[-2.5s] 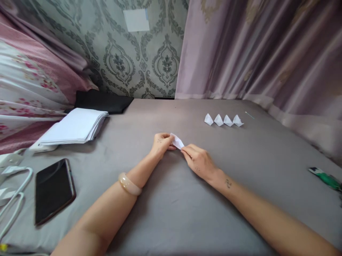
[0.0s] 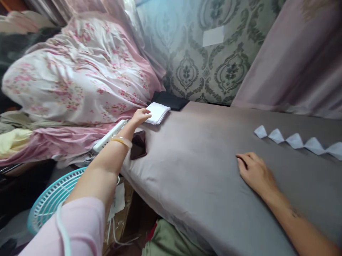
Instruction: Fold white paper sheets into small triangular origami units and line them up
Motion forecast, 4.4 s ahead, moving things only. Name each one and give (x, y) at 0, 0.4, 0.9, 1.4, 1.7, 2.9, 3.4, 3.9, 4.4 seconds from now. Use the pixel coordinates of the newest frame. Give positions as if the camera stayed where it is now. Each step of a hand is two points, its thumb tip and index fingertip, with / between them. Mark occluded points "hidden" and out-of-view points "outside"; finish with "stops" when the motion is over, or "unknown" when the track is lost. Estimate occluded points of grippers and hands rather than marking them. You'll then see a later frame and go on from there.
white paper sheet: (156, 112) (156, 112) (156, 112) (156, 112) (157, 110) (158, 110) (164, 108) (212, 118) (224, 148)
left hand: (152, 116)/(151, 113) (157, 121)/(154, 114) (159, 122)/(155, 114) (157, 120)/(156, 116) (157, 120)/(156, 121) (157, 120)/(156, 121) (165, 101)/(165, 100) (184, 115)/(184, 114) (200, 155)/(199, 152)
right hand: (240, 160)/(236, 157) (239, 161)/(236, 157) (239, 161)/(236, 157) (239, 161)/(236, 156) (239, 160)/(236, 156) (239, 160)/(236, 156) (239, 159)/(236, 157) (242, 160)/(239, 151) (236, 167)/(232, 152)

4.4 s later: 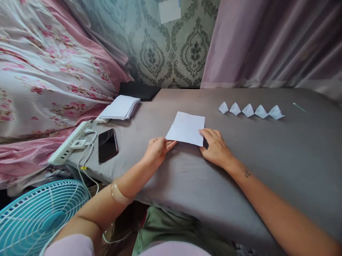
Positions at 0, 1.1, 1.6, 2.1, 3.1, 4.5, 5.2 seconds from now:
white paper sheet: (187, 129) (189, 124) (189, 128) (189, 127) (201, 134) (206, 134) (207, 135)
left hand: (169, 140)/(167, 137) (179, 129)/(176, 126) (176, 130)/(178, 124) (189, 140)/(191, 133) (187, 143)/(197, 145) (194, 142)/(202, 137) (191, 141)/(201, 136)
right hand: (202, 143)/(198, 130) (200, 132)/(206, 138) (203, 135)/(204, 130) (204, 138)/(201, 137) (189, 148)/(190, 152) (219, 138)/(209, 135) (228, 144)/(213, 136)

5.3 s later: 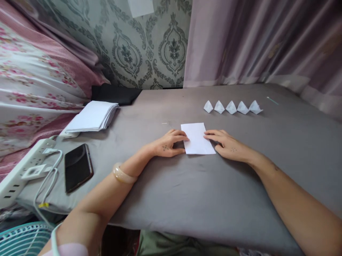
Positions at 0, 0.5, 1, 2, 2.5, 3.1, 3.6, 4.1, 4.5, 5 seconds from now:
white paper sheet: (196, 138) (197, 138) (196, 138) (195, 131) (195, 132) (192, 133) (193, 132) (194, 132) (195, 131) (188, 132)
left hand: (184, 153)/(191, 142) (188, 150)/(190, 151) (188, 143)/(189, 140) (185, 134)/(181, 141) (185, 135)/(181, 140) (187, 137)/(186, 140) (185, 140)/(187, 133) (184, 140)/(182, 132) (180, 134)/(180, 134) (182, 141)/(183, 143)
right hand: (218, 146)/(202, 138) (218, 148)/(202, 138) (209, 144)/(201, 140) (204, 134)/(209, 139) (203, 135)/(209, 139) (201, 138)/(195, 133) (196, 149)/(192, 137) (208, 143)/(206, 142) (210, 136)/(216, 127) (203, 143)/(196, 138)

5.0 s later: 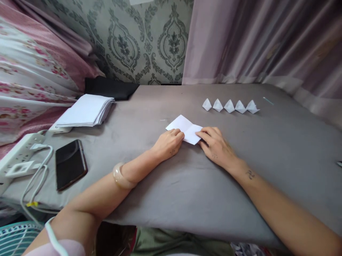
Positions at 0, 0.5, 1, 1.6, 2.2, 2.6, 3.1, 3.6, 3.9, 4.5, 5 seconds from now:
left hand: (181, 138)/(182, 140) (180, 138)/(180, 141) (180, 136)/(180, 140) (180, 136)/(178, 139) (177, 137)/(176, 134) (175, 134)/(177, 132) (180, 136)/(187, 138) (179, 138)/(191, 134) (175, 138)/(190, 134) (183, 138)/(185, 136) (184, 146)/(183, 140)
right hand: (201, 141)/(195, 135) (199, 136)/(197, 139) (195, 132)/(198, 138) (194, 133)/(200, 138) (194, 134)/(200, 138) (194, 134)/(200, 138) (194, 133)/(200, 138) (194, 133)/(200, 138) (197, 135)/(207, 138) (188, 142)/(185, 137) (191, 134)/(188, 132)

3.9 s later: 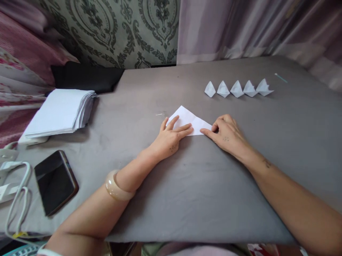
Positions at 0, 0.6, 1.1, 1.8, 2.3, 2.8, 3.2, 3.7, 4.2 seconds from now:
white paper sheet: (189, 122) (186, 122) (185, 124) (186, 122) (189, 122) (189, 122) (189, 121) (188, 122) (192, 128)
left hand: (176, 136)/(193, 129) (186, 137)/(188, 133) (189, 145)/(186, 138) (185, 137)/(186, 138) (186, 128)/(183, 129) (186, 129)/(183, 127) (180, 127)/(180, 119) (180, 127)/(178, 120) (182, 125)/(182, 120)
right hand: (202, 130)/(213, 132) (193, 141)/(188, 134) (195, 130)/(191, 127) (205, 137)/(190, 136) (209, 138)/(194, 138) (210, 138)/(192, 136) (208, 137)/(193, 139) (206, 136)/(193, 139) (198, 148)/(191, 148)

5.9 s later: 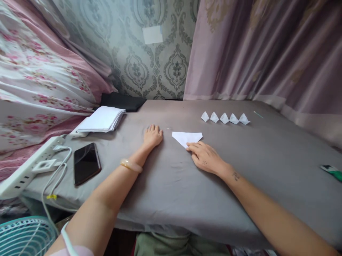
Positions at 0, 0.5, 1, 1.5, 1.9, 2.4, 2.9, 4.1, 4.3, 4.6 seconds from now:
left hand: (162, 131)/(160, 128) (188, 141)/(189, 144) (186, 142)/(189, 142) (188, 144)/(188, 144) (189, 145)/(188, 146) (189, 146)/(187, 145) (180, 138)/(180, 131) (171, 142)/(178, 142) (180, 142)/(180, 140) (184, 142)/(182, 141)
right hand: (195, 154)/(186, 151) (194, 154)/(186, 151) (198, 147)/(191, 143) (195, 154)/(186, 153) (191, 136)/(189, 131) (190, 137)/(189, 134) (190, 137)/(185, 138) (201, 142)/(193, 139) (192, 141)/(188, 137) (189, 145)/(187, 140)

